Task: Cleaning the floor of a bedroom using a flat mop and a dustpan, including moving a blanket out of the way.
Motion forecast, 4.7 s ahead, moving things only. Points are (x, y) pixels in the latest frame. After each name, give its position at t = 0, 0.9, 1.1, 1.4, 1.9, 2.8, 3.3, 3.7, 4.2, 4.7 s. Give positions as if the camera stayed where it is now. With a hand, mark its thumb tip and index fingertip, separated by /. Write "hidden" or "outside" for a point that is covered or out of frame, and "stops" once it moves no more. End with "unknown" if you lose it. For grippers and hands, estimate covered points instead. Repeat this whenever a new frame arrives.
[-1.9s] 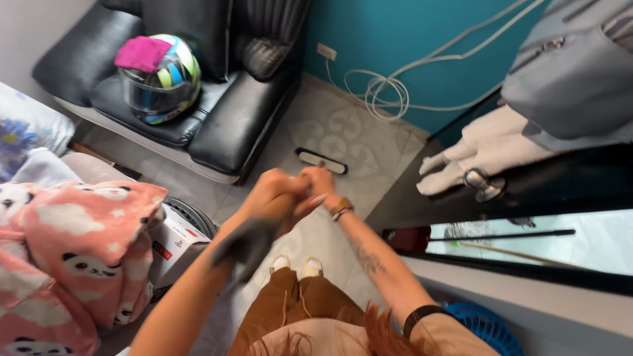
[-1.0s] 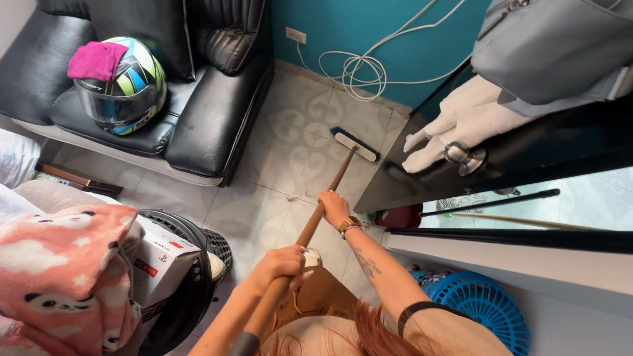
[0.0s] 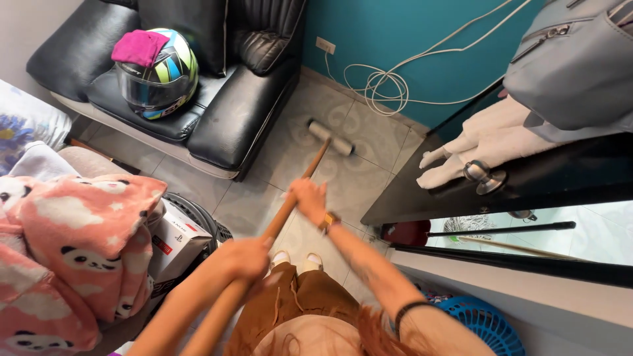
wooden-handled broom: (295, 198) (273, 240) (275, 233) (295, 182) (301, 133) (356, 152) (387, 190) (407, 223) (493, 287) (519, 278)
left hand: (266, 271)/(265, 264) (241, 352)/outside outside (303, 225)/(291, 229) (336, 138)/(328, 140) (431, 75)/(403, 68) (467, 146)/(441, 127) (500, 224)/(475, 231) outside/(578, 343) outside/(503, 355)
right hand: (292, 196)/(290, 190) (251, 250)/(267, 257) (256, 241)/(270, 249) (287, 183)/(292, 175) (297, 165)/(296, 162) (347, 158)/(357, 165) (371, 186)/(379, 200) (384, 210)/(381, 225) (476, 272)/(464, 284) (511, 266)/(495, 273)

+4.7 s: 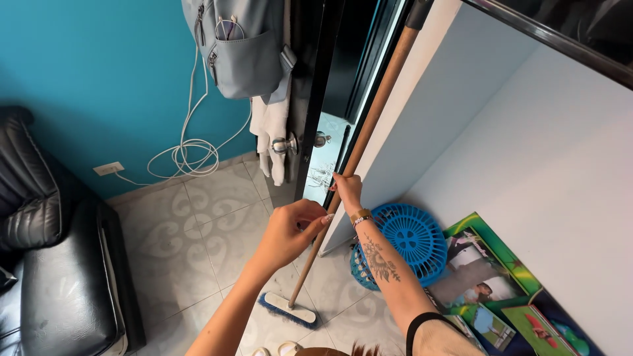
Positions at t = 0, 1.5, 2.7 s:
wooden-handled broom: (346, 176) (348, 177) outside
left hand: (331, 218)/(329, 216) (312, 234)/(309, 232) outside
right hand: (333, 174)/(332, 186) (337, 153)/(352, 154) outside

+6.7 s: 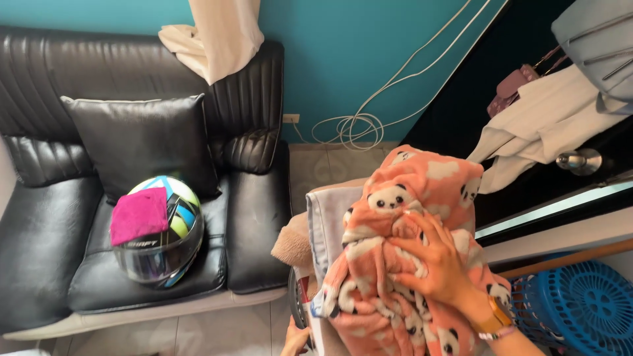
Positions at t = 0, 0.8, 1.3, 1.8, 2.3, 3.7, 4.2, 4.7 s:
black laundry basket piled with pink panda blanket and linens: (396, 262) (372, 184) (379, 177) (371, 160) (363, 118) (348, 81) (336, 79) (330, 63)
left hand: (313, 321)/(301, 310) (312, 229)/(304, 226) (311, 216)/(295, 214) (308, 200)/(289, 201) (303, 161)/(287, 163) unknown
right hand: (392, 275)/(391, 240) (376, 127)/(378, 102) (376, 137)/(375, 119) (367, 102)/(363, 87) (353, 58)/(356, 44) (342, 31)/(344, 20) (336, 26)/(341, 9) (361, 44)/(363, 24)

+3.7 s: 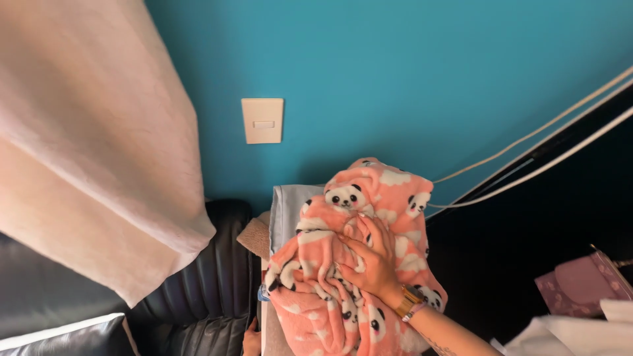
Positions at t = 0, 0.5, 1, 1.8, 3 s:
black laundry basket piled with pink panda blanket and linens: (346, 267) (329, 266) (319, 260) (334, 275) (334, 275)
black door with silver knob: (554, 237) (554, 237) (554, 237) outside (444, 263)
right hand: (340, 262)/(340, 237) (330, 260)/(335, 235) (380, 322)/(378, 286) outside outside

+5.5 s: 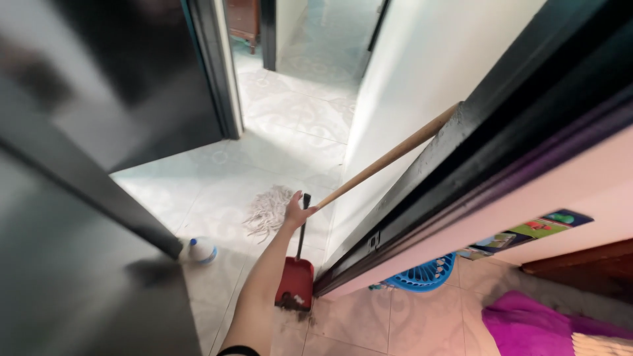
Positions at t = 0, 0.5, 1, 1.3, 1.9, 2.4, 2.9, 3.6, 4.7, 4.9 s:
red long-handled dustpan: (295, 281) (289, 283) (282, 296) (280, 306) (282, 323) outside outside outside outside outside
left hand: (319, 208)/(300, 191) (301, 222)/(300, 219) (259, 251)/(257, 254) (242, 277)/(235, 287) outside outside outside outside outside outside

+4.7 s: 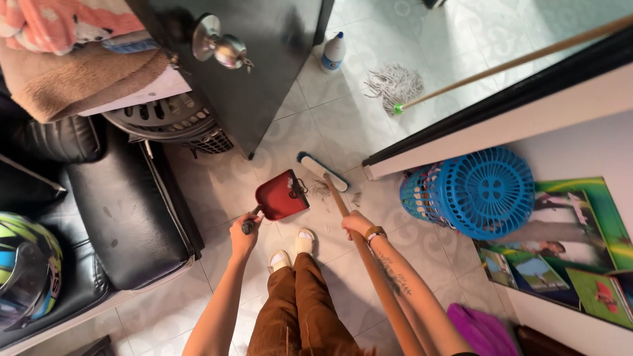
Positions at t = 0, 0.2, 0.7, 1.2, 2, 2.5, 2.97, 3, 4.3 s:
wooden-handled broom: (354, 229) (374, 234) (384, 255) (350, 243) (314, 241) (343, 218) (334, 231) (333, 233) (338, 231)
red long-handled dustpan: (281, 196) (285, 197) (282, 192) (276, 193) (261, 205) (244, 207) (230, 214) (230, 216) (243, 214)
left hand: (262, 218)/(259, 218) (257, 213)/(255, 212) (254, 203)/(253, 201) (262, 206)/(261, 202) (247, 203)/(246, 203) (216, 232)/(216, 235) (215, 237)/(214, 241) (216, 236)/(215, 240) (235, 230)/(233, 233)
right hand: (344, 226)/(347, 226) (365, 232)/(366, 232) (375, 248)/(375, 253) (338, 237)/(339, 240) (302, 240)/(303, 239) (330, 214)/(331, 214) (322, 229)/(323, 230) (320, 230)/(322, 232) (325, 227)/(328, 225)

